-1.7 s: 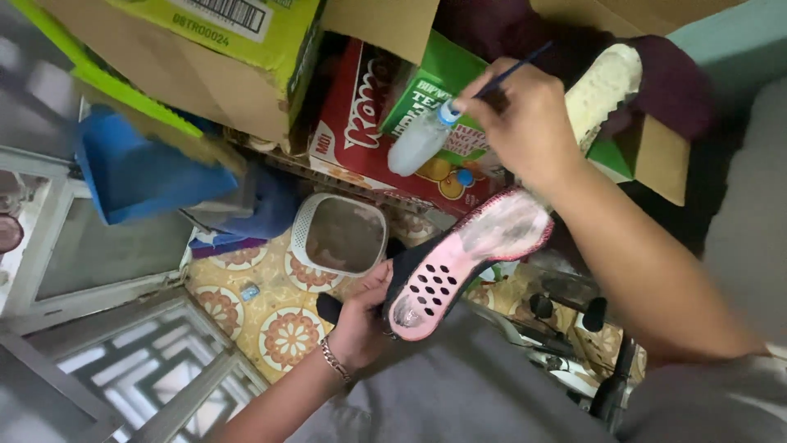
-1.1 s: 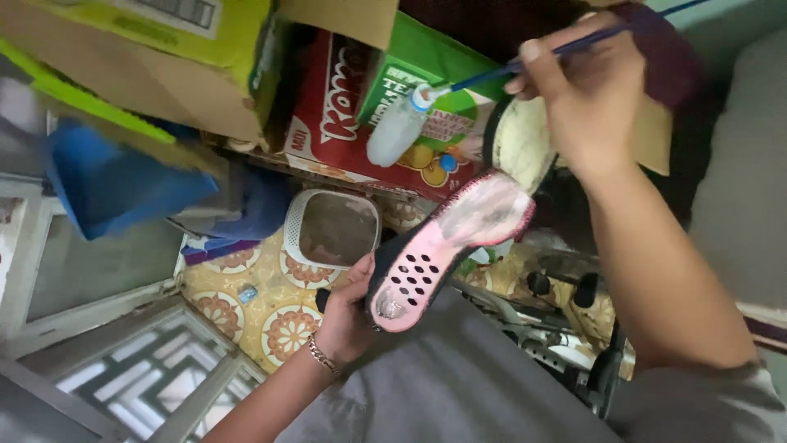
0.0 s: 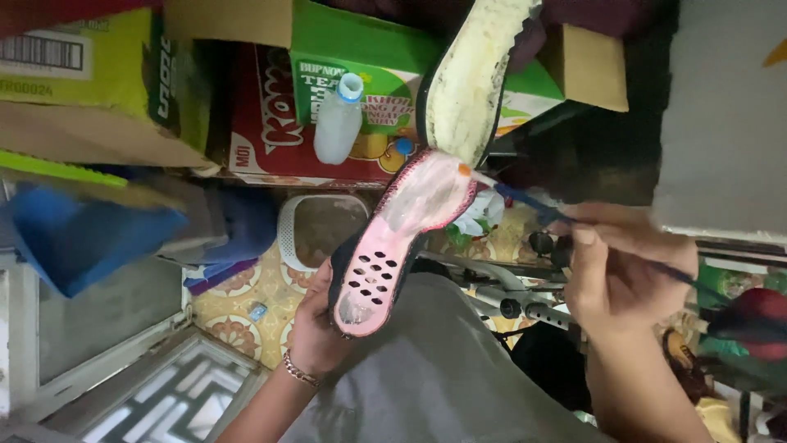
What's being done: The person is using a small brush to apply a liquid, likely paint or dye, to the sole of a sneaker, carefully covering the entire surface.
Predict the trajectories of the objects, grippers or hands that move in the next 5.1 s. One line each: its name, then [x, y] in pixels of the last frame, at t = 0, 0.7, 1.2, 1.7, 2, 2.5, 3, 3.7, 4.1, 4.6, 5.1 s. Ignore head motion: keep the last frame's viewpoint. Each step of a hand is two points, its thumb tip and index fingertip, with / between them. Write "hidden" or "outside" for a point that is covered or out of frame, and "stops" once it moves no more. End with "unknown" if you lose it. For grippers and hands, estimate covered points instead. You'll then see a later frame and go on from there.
black and pink sneaker with peeled-back sole: [425, 197] [428, 195] [427, 192] [429, 193] [431, 192] [435, 193] [437, 190] [441, 191] [436, 194] [439, 188] [441, 187]
thin blue paintbrush: [590, 230] [612, 214] [617, 240] [612, 250] [604, 224] [600, 241] [566, 248] [509, 62] [373, 44] [458, 14] [574, 173]
left hand: [346, 287]/[358, 247] [345, 290]/[350, 257] [350, 290]/[352, 264] [354, 292]/[354, 265] [355, 292]/[360, 262] [358, 288]/[365, 256] [363, 288]/[367, 251] [357, 283]/[354, 283] [349, 282]/[359, 277] [351, 282]/[358, 272] [355, 280]/[356, 270]
right hand: [579, 246]/[607, 236] [613, 210]/[635, 212] [622, 242]/[659, 248] [615, 247]/[650, 249] [604, 226]/[630, 224] [580, 230]/[612, 231] [564, 242]/[593, 247] [496, 55]/[525, 57] [345, 64]/[358, 61] outside [596, 167]/[611, 174]

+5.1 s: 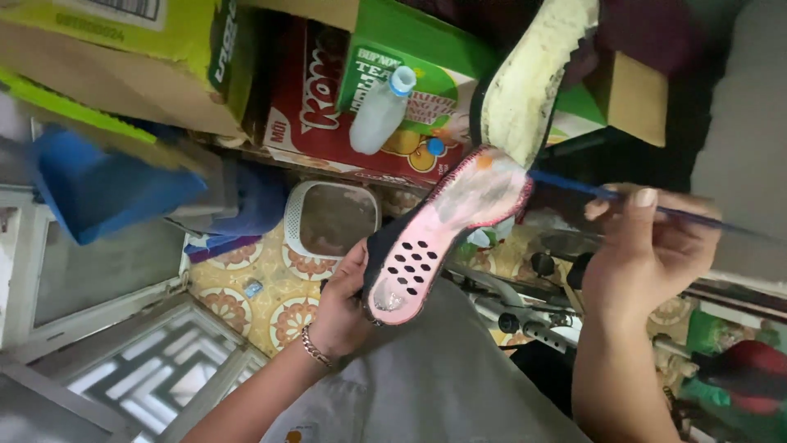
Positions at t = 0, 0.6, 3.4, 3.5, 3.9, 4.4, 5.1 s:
black and pink sneaker with peeled-back sole: [480, 192] [485, 191] hidden outside outside outside outside
thin blue paintbrush: [621, 198] [590, 292] hidden hidden hidden hidden hidden
right hand: [646, 195]/[658, 204] [585, 292]/[583, 288] outside unknown

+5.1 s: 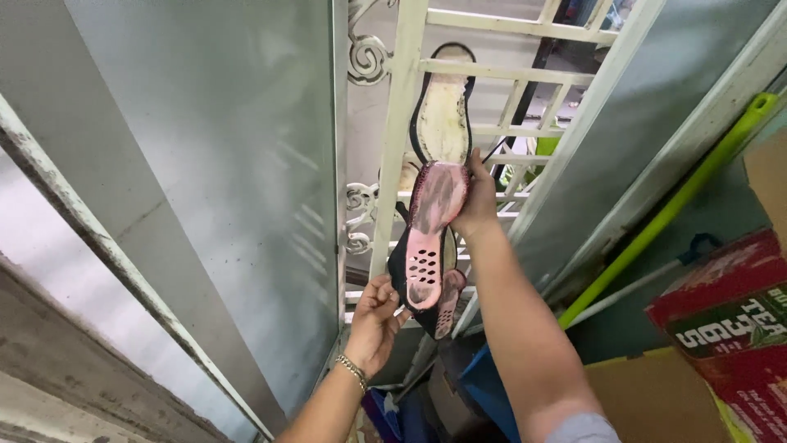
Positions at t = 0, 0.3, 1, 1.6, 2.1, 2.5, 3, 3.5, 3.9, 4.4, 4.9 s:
black and pink sneaker with peeled-back sole: [438, 197] [449, 213] [471, 274] [494, 225] [460, 158] [445, 182] [437, 177] [437, 177] hidden hidden hidden
thin blue paintbrush: [494, 150] [505, 164] hidden hidden hidden [547, 134] [699, 350] outside outside outside outside
left hand: [399, 300]/[390, 280] [404, 308]/[391, 285] [397, 357]/[396, 340] [404, 350]/[411, 332] [408, 270]/[410, 248] [410, 280]/[416, 258] [391, 295]/[379, 264] outside outside outside outside
right hand: [474, 147]/[445, 145] [478, 158]/[449, 159] [489, 205]/[471, 212] [516, 146]/[499, 145] [503, 78]/[466, 83] [534, 102]/[509, 115] [721, 354]/[689, 333] outside outside outside outside

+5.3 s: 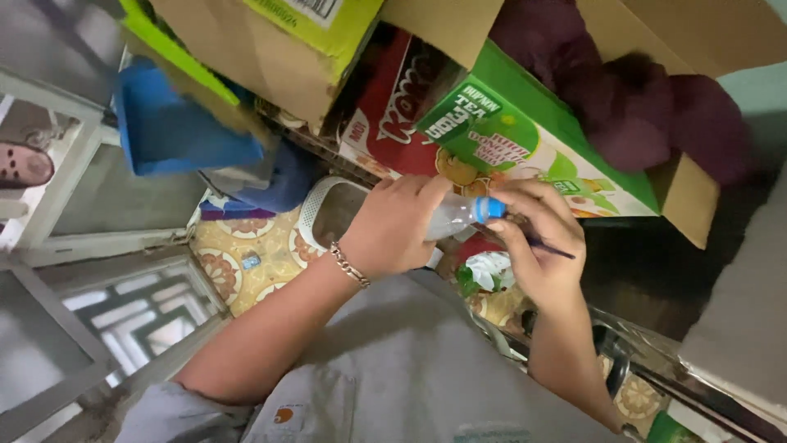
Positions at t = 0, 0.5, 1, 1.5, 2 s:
thin blue paintbrush: [539, 245] [506, 325] [561, 276] [556, 288] [418, 341]
small clear plastic bottle: [443, 217] [418, 291] [492, 243] [478, 257] [383, 309]
blue bottle cap: [494, 209] [464, 298] [572, 257] [553, 256] [417, 317]
left hand: [426, 242]/[445, 188] [397, 311]/[421, 283] [441, 253]/[478, 217] [445, 281]/[479, 245] [352, 323]/[392, 291]
right hand: [490, 216]/[494, 190] [455, 289]/[453, 265] [530, 250]/[538, 241] [524, 270]/[532, 242] [411, 318]/[422, 315]

